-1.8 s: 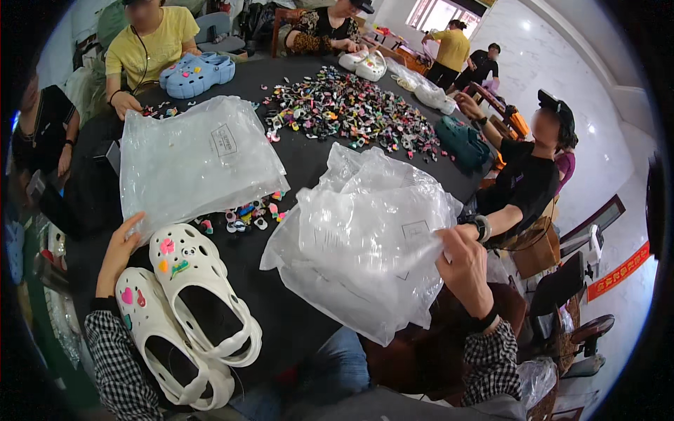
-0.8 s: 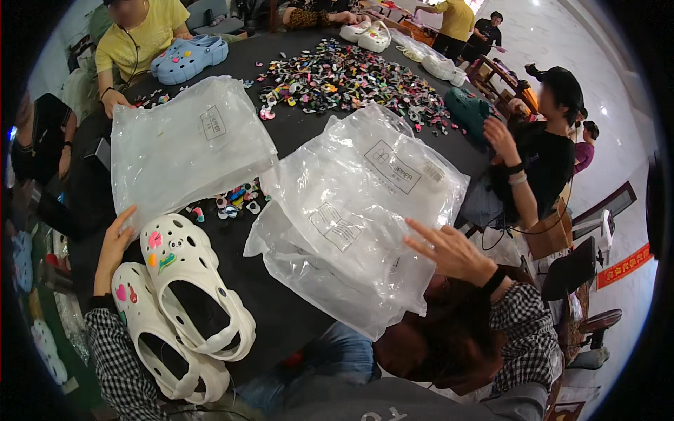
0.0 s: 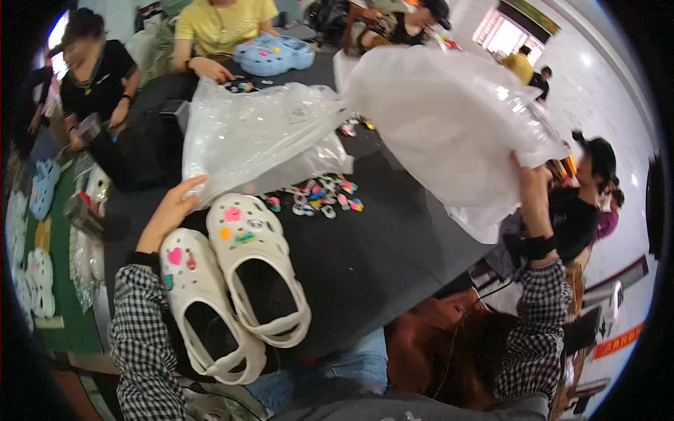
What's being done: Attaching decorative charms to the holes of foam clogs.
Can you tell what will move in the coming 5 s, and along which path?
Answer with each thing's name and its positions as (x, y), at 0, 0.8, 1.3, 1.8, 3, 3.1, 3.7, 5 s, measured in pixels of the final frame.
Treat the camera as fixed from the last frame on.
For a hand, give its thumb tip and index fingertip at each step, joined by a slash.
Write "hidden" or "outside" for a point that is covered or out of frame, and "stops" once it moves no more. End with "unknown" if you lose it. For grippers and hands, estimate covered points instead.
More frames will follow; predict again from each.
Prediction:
bunch of translucent plastic bags: (453, 124) (240, 121) (266, 111) (324, 27) (47, 264) (46, 261) hidden (41, 288)
flat stack of plastic bags: (263, 132) (209, 133) hidden hidden hidden hidden hidden hidden
left hand: (195, 201)/(204, 179) (196, 171)/(205, 154) (187, 170)/(189, 143) (166, 240)/(174, 219) (199, 283)/(197, 274) (200, 283)/(197, 274) (187, 287)/(185, 280) (164, 318)/(155, 293)
right hand: (510, 154)/(514, 143) (234, 180)/(231, 155) (278, 135)/(279, 121) outside (59, 250)/(60, 247) (58, 241)/(60, 237) (43, 241)/(37, 246) (35, 149)/(47, 133)

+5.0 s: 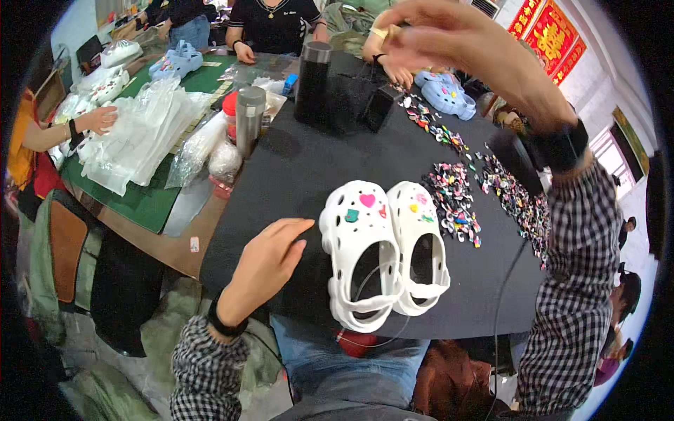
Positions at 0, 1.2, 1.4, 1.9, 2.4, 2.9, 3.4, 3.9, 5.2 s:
white clog with pink heart charm: (361, 253) (350, 251) (346, 253) (341, 249) (339, 252) (336, 255) (319, 245) (320, 245) (310, 267)
small green and blue charm: hidden (370, 223) (356, 227) (361, 226) (356, 225) (361, 231) (365, 245) (367, 247) hidden
left hand: (303, 250)/(307, 225) (348, 243)/(360, 234) (348, 246)/(361, 235) (353, 239)/(367, 234) (346, 236)/(356, 225) (364, 242)/(361, 228) (365, 260)/(358, 249) (365, 263)/(357, 248) (350, 277)/(347, 266)
right hand: (399, 37)/(378, 32) (374, 227)/(365, 217) (368, 232)/(354, 225) (367, 224)/(360, 221) (363, 222)/(359, 215) (370, 227)/(365, 220) (375, 244)/(376, 234) (380, 247)/(383, 237) (361, 253)/(321, 219)

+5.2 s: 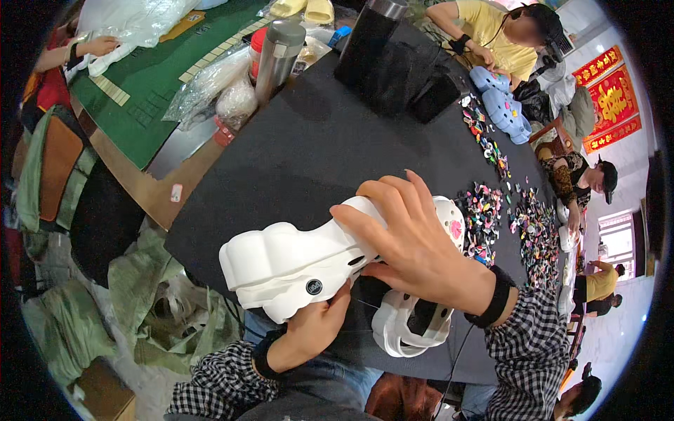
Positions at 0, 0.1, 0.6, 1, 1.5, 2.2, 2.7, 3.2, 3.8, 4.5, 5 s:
white clog with pink heart charm: (305, 261) (303, 264) (302, 258) (310, 253) (321, 236) (319, 228) (310, 241) (307, 245) (303, 249) (312, 228) (359, 238)
small green and blue charm: hidden hidden hidden (370, 285) (369, 263) (364, 258) (368, 264) (365, 266) (358, 265) (364, 251) (376, 217)
left hand: (348, 285)/(349, 270) (345, 284)/(346, 269) (353, 293)/(350, 278) (360, 300)/(356, 286) (360, 280)/(356, 267) (353, 272)/(351, 250) (355, 283)/(348, 258) (356, 278)/(353, 262) (346, 275)/(346, 256) (344, 255)/(348, 243) (378, 256)/(384, 224)
right hand: (372, 265)/(339, 214) (370, 261)/(338, 217) (372, 272)/(338, 229) (388, 281)/(348, 219) (390, 275)/(385, 261) (384, 268)/(382, 255) (381, 260)/(347, 191) (376, 265)/(344, 194) (372, 254)/(348, 195) (394, 252)/(386, 194) (430, 354)/(442, 330)

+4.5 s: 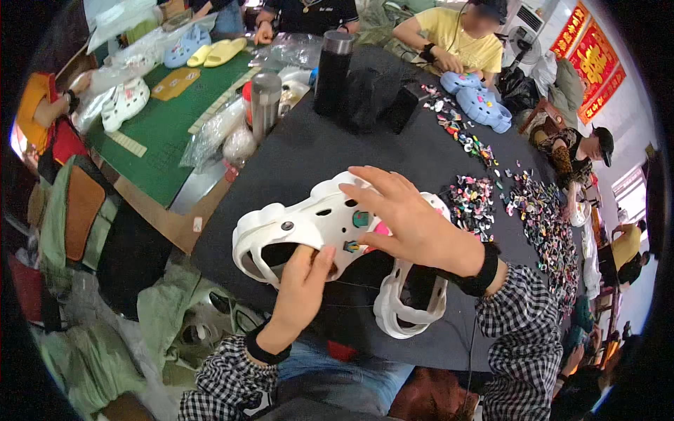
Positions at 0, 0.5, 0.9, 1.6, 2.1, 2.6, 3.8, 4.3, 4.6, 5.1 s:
white clog with pink heart charm: (305, 234) (342, 234) (349, 244) (340, 248) (341, 250) (344, 250) (346, 254) (347, 257) (351, 265) (327, 276)
white clog with pink flower charm: (413, 282) (413, 282) (428, 258) (412, 264) (413, 262) (421, 258) (421, 267) (410, 269) (402, 280) (388, 348)
small green and blue charm: (352, 247) (354, 216) (351, 230) (349, 226) (356, 229) (356, 234) (360, 231) (364, 233) (375, 232) hidden
left hand: (329, 247)/(335, 240) (353, 241)/(358, 218) (350, 266)/(353, 242) (258, 275)/(265, 257) (279, 273)/(298, 252) (278, 285)/(291, 258) (289, 293)/(306, 269) (243, 248)/(252, 238) (245, 231)/(249, 222) (254, 231)/(255, 222)
right hand: (372, 240)/(348, 190) (428, 333)/(433, 306) (388, 329)/(399, 306) (358, 327)/(367, 313) (331, 328)/(337, 287) (349, 337)/(351, 318) (348, 330)/(353, 317) (357, 329)/(364, 311) (385, 315)/(388, 315) (373, 281)/(381, 293)

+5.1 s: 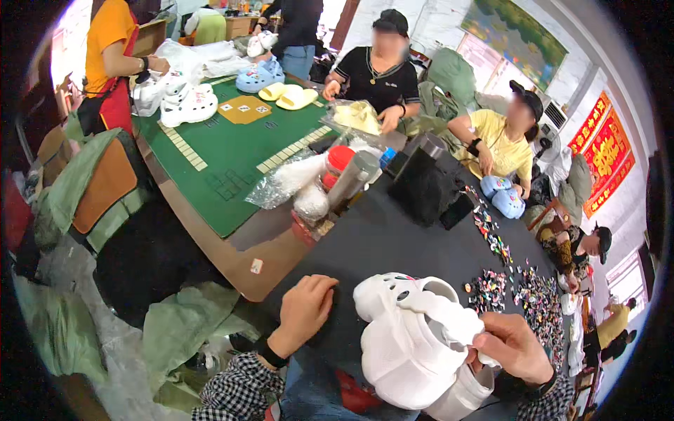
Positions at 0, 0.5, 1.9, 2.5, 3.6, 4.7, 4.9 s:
white clog with pink heart charm: (411, 339) (192, 174) (264, 123) stops
white clog with pink flower charm: (463, 384) (247, 196) (300, 133) stops
bagged pair of white clogs: hidden hidden hidden (223, 354) (189, 361) (322, 342) (441, 294)
teal clog with star charms: hidden hidden hidden hidden (518, 372) (509, 383) (511, 386)
teal clog with charms: hidden hidden hidden hidden (534, 364) (539, 375) (540, 377)
left hand: (331, 292)/(335, 284) (346, 305)/(347, 292) (340, 298)/(342, 287) (207, 371)/(202, 365) (174, 363)/(174, 359) (150, 395)/(121, 335) (483, 307)/(493, 288)
right hand: (476, 338)/(468, 348) (242, 117)/(252, 166) (361, 257)/(336, 233) (470, 403)/(444, 388) (460, 416)/(449, 396) (519, 410)/(534, 397) (521, 413)/(531, 403)

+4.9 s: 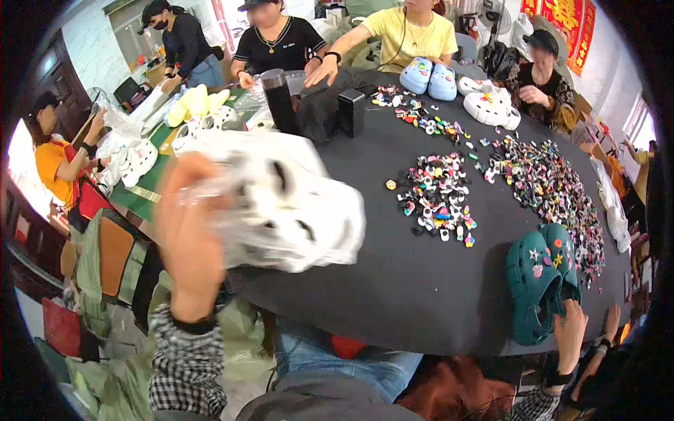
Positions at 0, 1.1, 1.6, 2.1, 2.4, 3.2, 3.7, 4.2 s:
bagged pair of white clogs: (276, 202) (358, 215) (378, 216) stops
teal clog with star charms: (532, 284) hidden (222, 57) (152, 109) (176, 131) (155, 220) (169, 215) (167, 165)
teal clog with charms: (563, 265) hidden (356, 98) (169, 81) (211, 115) (213, 125) stops
left hand: (202, 199)/(208, 177) (325, 285)/(348, 264) (270, 249)/(265, 230) (275, 265)/(273, 244) (278, 276)/(279, 264) (227, 255)/(223, 239) (200, 250)/(179, 239) (220, 246)/(214, 226)

